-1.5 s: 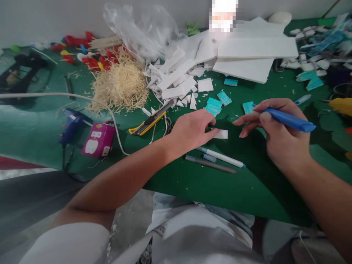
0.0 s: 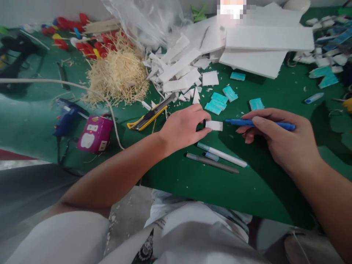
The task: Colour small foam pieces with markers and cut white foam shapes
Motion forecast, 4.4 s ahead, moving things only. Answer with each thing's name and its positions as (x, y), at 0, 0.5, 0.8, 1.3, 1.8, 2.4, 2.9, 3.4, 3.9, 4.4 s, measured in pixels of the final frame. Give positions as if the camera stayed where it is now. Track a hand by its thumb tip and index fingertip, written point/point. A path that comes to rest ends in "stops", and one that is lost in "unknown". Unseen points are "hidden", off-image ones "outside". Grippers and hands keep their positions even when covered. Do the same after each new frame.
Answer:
blue marker: (260, 124) (259, 129) (259, 128) (259, 128) (259, 127) (259, 131) (259, 125) (258, 131) (258, 133) (258, 127)
right hand: (249, 116)/(245, 120) (245, 116)/(243, 125) (246, 116)/(243, 126) (246, 116)/(243, 126) (248, 118)/(243, 126) (244, 118)/(241, 128) (247, 114)/(243, 124) (244, 117)/(241, 129) stops

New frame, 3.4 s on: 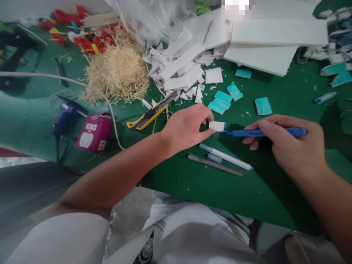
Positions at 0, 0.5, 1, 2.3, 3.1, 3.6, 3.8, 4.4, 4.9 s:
blue marker: (266, 133) (266, 135) (266, 129) (265, 134) (264, 126) (262, 126) (265, 128) (262, 129) (263, 131)

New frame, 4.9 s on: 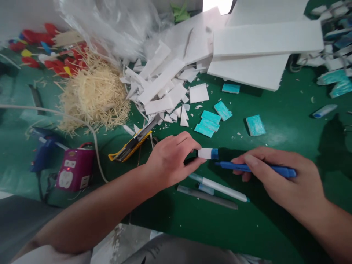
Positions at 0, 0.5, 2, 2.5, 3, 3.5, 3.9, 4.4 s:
blue marker: (256, 169) (254, 159) (253, 168) (252, 169) (249, 164) (250, 164) (251, 162) (251, 167)
left hand: (202, 155)/(197, 152) (200, 155)/(197, 151) (200, 156)/(197, 151) (200, 156)/(196, 152) (200, 156)/(196, 152) (200, 158)/(197, 151) (195, 155)/(197, 150) (196, 155)/(196, 151)
right hand: (240, 153)/(232, 162) (240, 150)/(233, 155) (238, 150)/(234, 160) (234, 152)/(232, 161) (235, 152)/(232, 160) (238, 152)/(232, 160) (238, 152)/(232, 157) (239, 152)/(232, 160)

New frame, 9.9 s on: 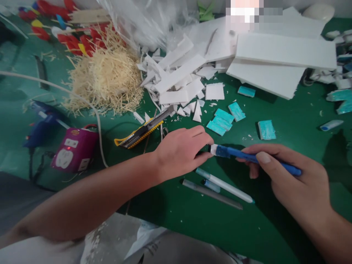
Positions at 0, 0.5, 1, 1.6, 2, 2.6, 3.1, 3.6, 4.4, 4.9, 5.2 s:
small rectangular foam piece: (221, 150) (220, 151) (220, 150) (220, 150) (214, 151) stops
right hand: (249, 150)/(241, 155) (248, 152)/(239, 159) (247, 151)/(240, 158) (249, 149)/(240, 155) (257, 148)/(247, 150) (255, 151)/(246, 158) (252, 152)/(243, 158) (251, 151)/(241, 157) (253, 149)/(244, 160) (255, 146)/(244, 154) (257, 144)/(246, 156)

